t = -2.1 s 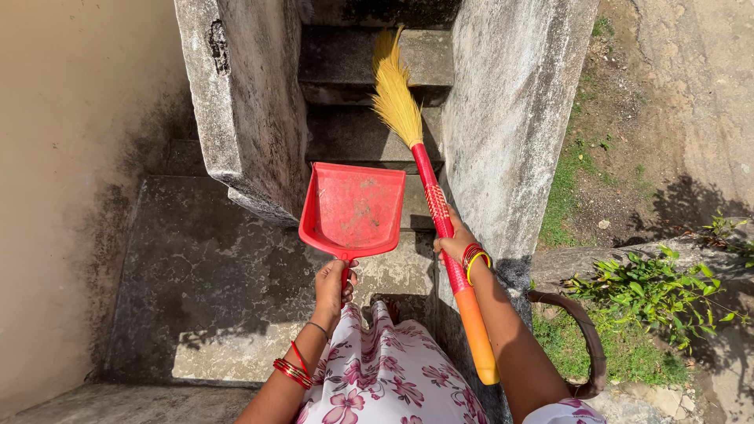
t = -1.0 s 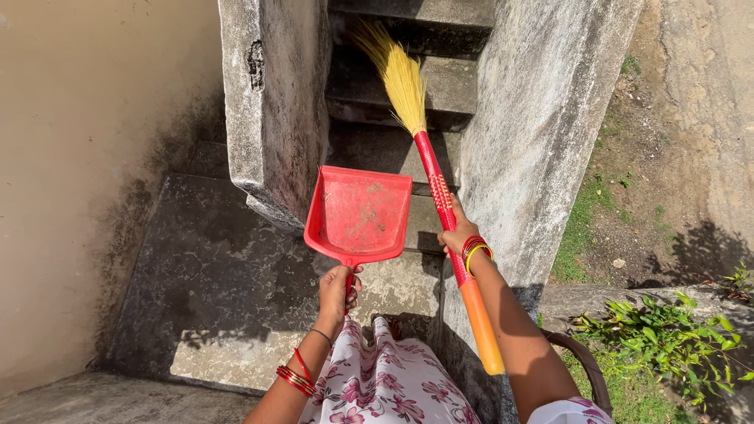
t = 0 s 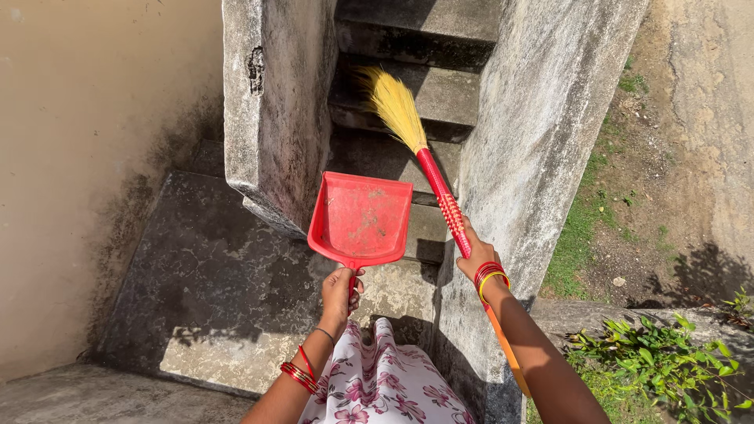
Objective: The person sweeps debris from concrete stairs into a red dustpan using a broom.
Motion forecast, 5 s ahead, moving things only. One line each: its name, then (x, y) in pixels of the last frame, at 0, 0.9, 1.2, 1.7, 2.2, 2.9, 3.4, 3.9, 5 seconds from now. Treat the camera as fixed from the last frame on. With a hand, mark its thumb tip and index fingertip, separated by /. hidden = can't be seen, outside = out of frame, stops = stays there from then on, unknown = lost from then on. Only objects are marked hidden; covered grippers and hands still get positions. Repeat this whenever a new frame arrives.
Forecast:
red plastic dustpan: (362, 220) (360, 215) (354, 216) (333, 227) (320, 234) (314, 246) (311, 248) (316, 264) (307, 297)
yellow grass broom with red and orange handle: (448, 205) (447, 189) (435, 198) (443, 206) (426, 229) (406, 240) (408, 229) (418, 285) (394, 302)
left hand: (351, 271)/(361, 273) (351, 268)/(362, 270) (344, 269)/(354, 271) (322, 279)/(331, 283) (306, 288)/(317, 292) (300, 299)/(311, 302) (294, 300)/(305, 304) (295, 315)/(305, 321) (283, 347)/(292, 354)
right hand: (463, 261)/(468, 214) (456, 241)/(464, 196) (449, 243)/(450, 201) (450, 258)/(461, 213) (441, 287)/(446, 241) (424, 293)/(424, 249) (419, 281)/(427, 236) (434, 353)/(440, 303) (401, 369)/(415, 319)

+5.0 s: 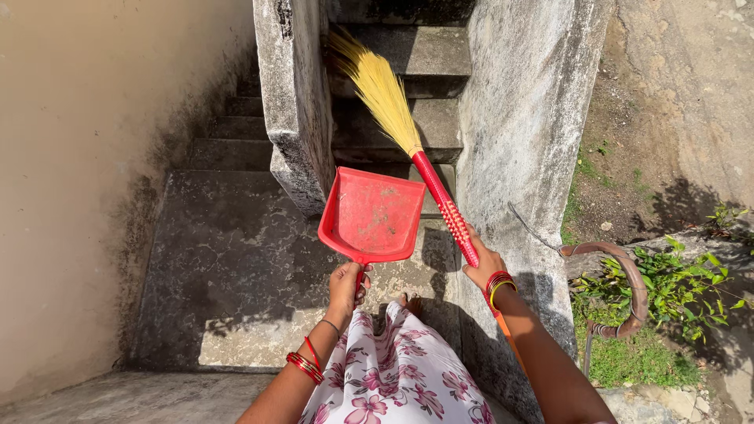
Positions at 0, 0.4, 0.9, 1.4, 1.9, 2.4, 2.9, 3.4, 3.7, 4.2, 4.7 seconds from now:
red plastic dustpan: (373, 216) (376, 217) (404, 223) (406, 226) (406, 227) (384, 228) (388, 228) (377, 226) stops
yellow grass broom with red and orange handle: (450, 212) (442, 215) (506, 233) (477, 238) (506, 233) (458, 230) (492, 233) (454, 217) (482, 206) (493, 219) (472, 212)
left hand: (359, 265)/(369, 270) (361, 267)/(372, 272) (389, 270)/(397, 276) (391, 274)/(401, 279) (393, 276)/(403, 280) (376, 278)/(386, 280) stops
right hand: (468, 270)/(473, 222) (463, 264)/(462, 220) (508, 288)/(522, 246) (485, 279)/(492, 243) (502, 271)/(513, 239) (470, 272)/(471, 233) (493, 273)/(503, 239) (470, 262)/(466, 221) (497, 253)/(496, 211) (514, 270)/(510, 225) (496, 256)/(488, 217)

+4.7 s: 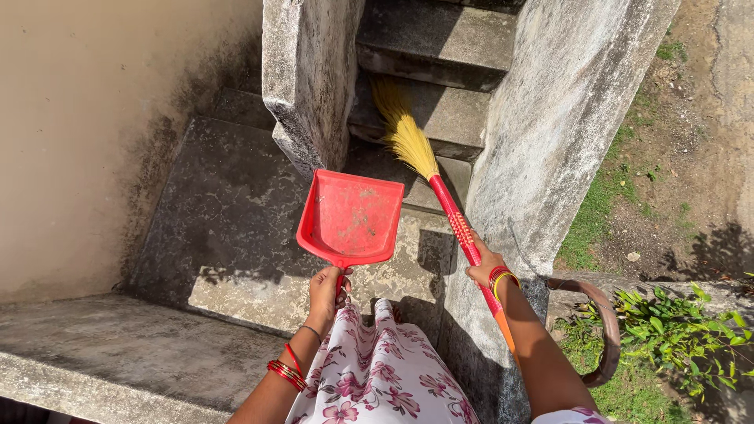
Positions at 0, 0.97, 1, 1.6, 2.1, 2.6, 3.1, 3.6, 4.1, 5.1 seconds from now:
red plastic dustpan: (351, 218) (340, 221) (339, 221) (339, 220) (341, 220) (339, 223) (335, 224) (338, 224) (339, 226) (339, 242)
yellow grass broom with red and orange handle: (457, 221) (467, 225) (463, 221) (465, 226) (445, 217) (431, 202) (454, 219) (457, 238) (448, 211) (437, 231)
left hand: (339, 269)/(350, 272) (330, 272)/(341, 274) (329, 272)/(340, 274) (328, 272)/(339, 274) (330, 272)/(340, 276) (326, 275)/(336, 279) (321, 276)/(332, 279) (324, 276)/(335, 279) (324, 277)/(335, 282) (323, 291)/(335, 296)
right hand: (471, 272)/(474, 230) (476, 280)/(484, 236) (472, 276)/(480, 232) (481, 285)/(480, 238) (467, 273)/(462, 228) (445, 250)/(444, 210) (465, 276)/(471, 232) (482, 294)/(478, 250) (459, 260)/(464, 220) (464, 276)/(454, 236)

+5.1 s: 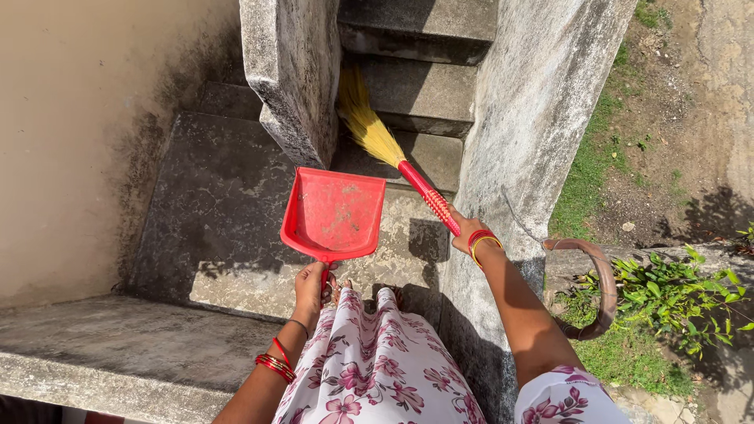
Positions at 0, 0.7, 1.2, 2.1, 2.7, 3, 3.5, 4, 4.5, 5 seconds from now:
red plastic dustpan: (335, 214) (340, 225) (356, 232) (354, 237) (368, 234) (369, 228) (356, 229) (350, 233) (339, 237) (343, 240)
yellow grass broom with red and orange handle: (432, 199) (439, 205) (488, 255) (482, 272) (486, 264) (477, 263) (449, 247) (488, 253) (452, 250) (462, 234)
left hand: (323, 264)/(335, 268) (328, 272)/(340, 277) (340, 279)/(350, 285) (337, 282)/(348, 290) (347, 277)/(356, 286) (345, 270)/(354, 278) (334, 270)/(344, 279) (330, 276)/(339, 285) (322, 281)/(332, 288) (327, 286)/(337, 293)
right hand: (462, 241)/(449, 203) (460, 252)/(458, 210) (508, 314)/(508, 272) (485, 328)/(494, 298) (487, 321)/(489, 302) (489, 339)/(494, 301) (453, 301)/(455, 281) (493, 322)/(502, 289) (490, 320)/(485, 275) (493, 292)/(490, 251)

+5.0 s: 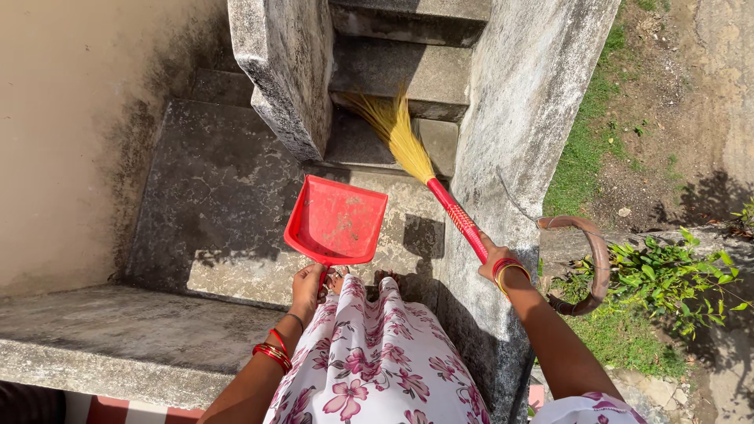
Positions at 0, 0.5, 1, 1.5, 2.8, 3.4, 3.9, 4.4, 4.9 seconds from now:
red plastic dustpan: (337, 220) (335, 231) (316, 227) (302, 215) (272, 197) (278, 201) (279, 198) (289, 192) (287, 194)
yellow grass broom with red and orange handle: (456, 213) (452, 207) (476, 211) (462, 216) (451, 208) (475, 231) (452, 236) (465, 218) (471, 237)
left hand: (321, 266)/(332, 274) (323, 275)/(334, 281) (307, 263)/(322, 270) (294, 252)/(307, 258) (269, 238)/(281, 242) (275, 242)/(286, 245) (276, 240)/(287, 244) (284, 232)/(294, 238) (284, 235)/(294, 239)
right hand: (487, 269)/(484, 229) (483, 266)/(480, 226) (525, 281)/(513, 235) (522, 273)/(501, 232) (501, 267)/(487, 225) (531, 307)/(518, 261) (527, 287)/(499, 250) (510, 287)/(505, 244) (528, 305)/(516, 266)

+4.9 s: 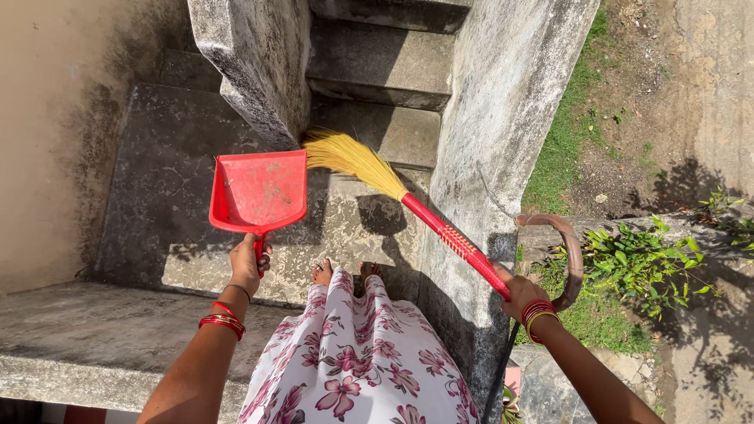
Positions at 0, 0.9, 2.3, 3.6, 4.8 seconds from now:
red plastic dustpan: (259, 192) (233, 216) (241, 285) (233, 285) (189, 307)
yellow grass broom with red and orange handle: (450, 236) (428, 231) (390, 206) (403, 213) (304, 217)
left hand: (256, 235)/(267, 239) (237, 258)/(251, 259) (268, 326)/(279, 321) (261, 325)/(271, 320) (227, 340)/(237, 332)
right hand: (504, 304)/(493, 265) (493, 291)/(474, 246) (434, 249)/(432, 238) (465, 260)/(451, 224) (379, 245)/(369, 228)

